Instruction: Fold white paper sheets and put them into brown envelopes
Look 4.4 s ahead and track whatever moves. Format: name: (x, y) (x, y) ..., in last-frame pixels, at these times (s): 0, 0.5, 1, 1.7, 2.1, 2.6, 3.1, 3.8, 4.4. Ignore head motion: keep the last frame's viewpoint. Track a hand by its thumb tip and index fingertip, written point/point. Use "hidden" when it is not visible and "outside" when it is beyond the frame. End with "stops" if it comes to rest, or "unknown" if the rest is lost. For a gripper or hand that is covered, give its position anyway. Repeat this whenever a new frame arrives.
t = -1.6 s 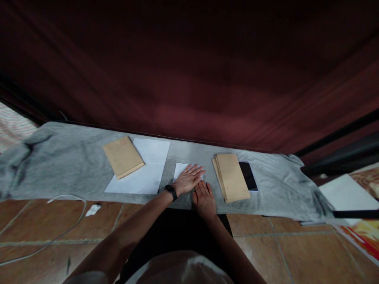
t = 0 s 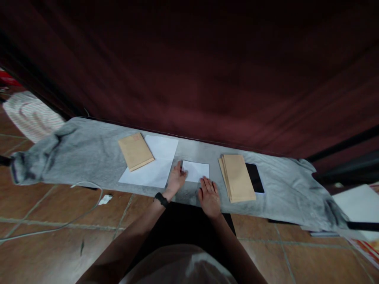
folded white paper: (195, 172) (198, 165) (199, 174) (196, 172) (197, 173) (196, 173) (197, 173) (192, 173) (197, 173)
left hand: (186, 172)/(183, 162) (189, 164)/(191, 161) (188, 176)/(187, 160) (200, 190)/(200, 176) (197, 194)/(195, 177) (194, 191)/(194, 177) (193, 188)/(195, 176) (190, 175)/(190, 163) (192, 176)/(189, 164)
right hand: (201, 190)/(201, 179) (204, 179)/(201, 174) (203, 183)/(198, 186) (201, 188)/(201, 176) (204, 188)/(207, 176) (193, 181)/(193, 172) (199, 175)/(200, 165) (198, 175)/(200, 165) (194, 182)/(195, 172)

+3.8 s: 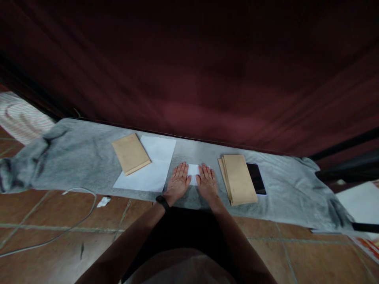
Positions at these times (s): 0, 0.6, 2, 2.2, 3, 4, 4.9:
left hand: (189, 178)/(188, 165) (190, 179)/(187, 166) (193, 201)/(195, 186) (192, 201)/(194, 186) (198, 196)/(199, 181) (193, 182)/(193, 169) (192, 181)/(193, 169)
right hand: (198, 177)/(200, 167) (193, 185)/(194, 174) (197, 196)/(198, 184) (196, 197)/(197, 185) (206, 198)/(206, 186) (205, 196)/(205, 185) (202, 178)/(205, 168)

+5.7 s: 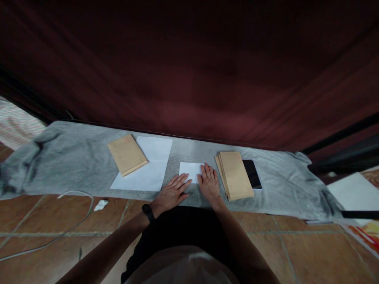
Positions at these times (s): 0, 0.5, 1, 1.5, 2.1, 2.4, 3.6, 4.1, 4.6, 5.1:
left hand: (188, 195)/(192, 182) (188, 198)/(188, 184) (187, 198)/(188, 187) (187, 197)/(188, 184) (182, 195)/(183, 184) (181, 191)/(184, 183) (184, 186)/(195, 182) (187, 182)/(191, 181) (192, 182)/(189, 186) (195, 190)/(197, 181)
right hand: (199, 176)/(202, 166) (185, 181)/(182, 174) (181, 177)/(179, 170) (191, 195)/(190, 182) (201, 196)/(201, 183) (202, 196)/(202, 183) (202, 195)/(202, 183) (209, 190)/(211, 178) (202, 182)/(204, 175) (204, 176)/(204, 165)

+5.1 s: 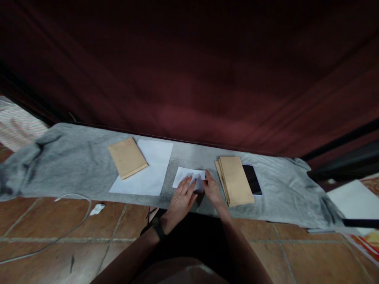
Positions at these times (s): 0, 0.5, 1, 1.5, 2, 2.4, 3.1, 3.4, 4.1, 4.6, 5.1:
left hand: (195, 195)/(197, 186) (196, 196)/(198, 182) (196, 197)/(198, 184) (202, 186)/(204, 176) (194, 186)/(194, 174) (193, 186)/(193, 174) (194, 187)/(192, 174) (199, 206)/(201, 190) (199, 208)/(200, 190) (187, 203)/(190, 189) (188, 201)/(191, 190)
right hand: (205, 181)/(205, 169) (199, 188)/(201, 177) (200, 199)/(202, 186) (202, 199)/(201, 186) (201, 197)/(202, 185) (203, 184)/(202, 174) (203, 191)/(202, 180) (202, 192)/(201, 181) (200, 198)/(199, 185) (201, 200)/(201, 187) (199, 202)/(198, 190)

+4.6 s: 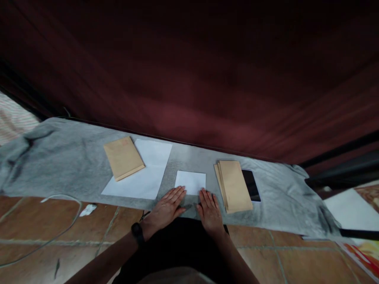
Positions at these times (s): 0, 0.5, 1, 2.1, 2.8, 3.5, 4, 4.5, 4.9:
folded white paper: (191, 183) (191, 182) (192, 183) (189, 174) (191, 187) stops
left hand: (184, 208)/(187, 193) (186, 206)/(189, 194) (176, 198)/(188, 192) (175, 189)/(170, 173) (178, 193)/(176, 178) (192, 203)/(195, 190) (192, 213)/(194, 196) (183, 202)/(183, 187) (192, 191)/(192, 178)
right hand: (199, 206)/(199, 192) (197, 207)/(196, 194) (204, 206)/(203, 194) (198, 186)/(192, 181) (203, 189)/(203, 185) (204, 194)/(206, 184) (192, 201)/(193, 188) (195, 202)/(200, 188) (196, 201)/(200, 188)

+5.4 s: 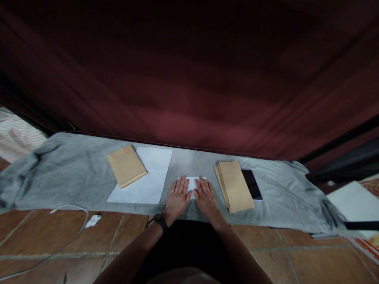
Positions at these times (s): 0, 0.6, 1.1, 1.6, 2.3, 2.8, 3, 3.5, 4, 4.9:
left hand: (190, 193)/(189, 180) (190, 193)/(184, 179) (189, 193)/(184, 180) (185, 195)/(181, 182) (192, 206)/(190, 191) (189, 207)/(190, 192) (190, 207)/(190, 192) (189, 209)/(189, 193) (187, 208)/(186, 193) (190, 196)/(188, 183)
right hand: (196, 192)/(196, 181) (202, 192)/(205, 180) (195, 200)/(199, 187) (198, 201)/(202, 187) (199, 201)/(202, 187) (195, 198)/(195, 187) (198, 195)/(199, 184) (192, 206)/(194, 191) (199, 207)/(202, 192) (196, 199)/(196, 187)

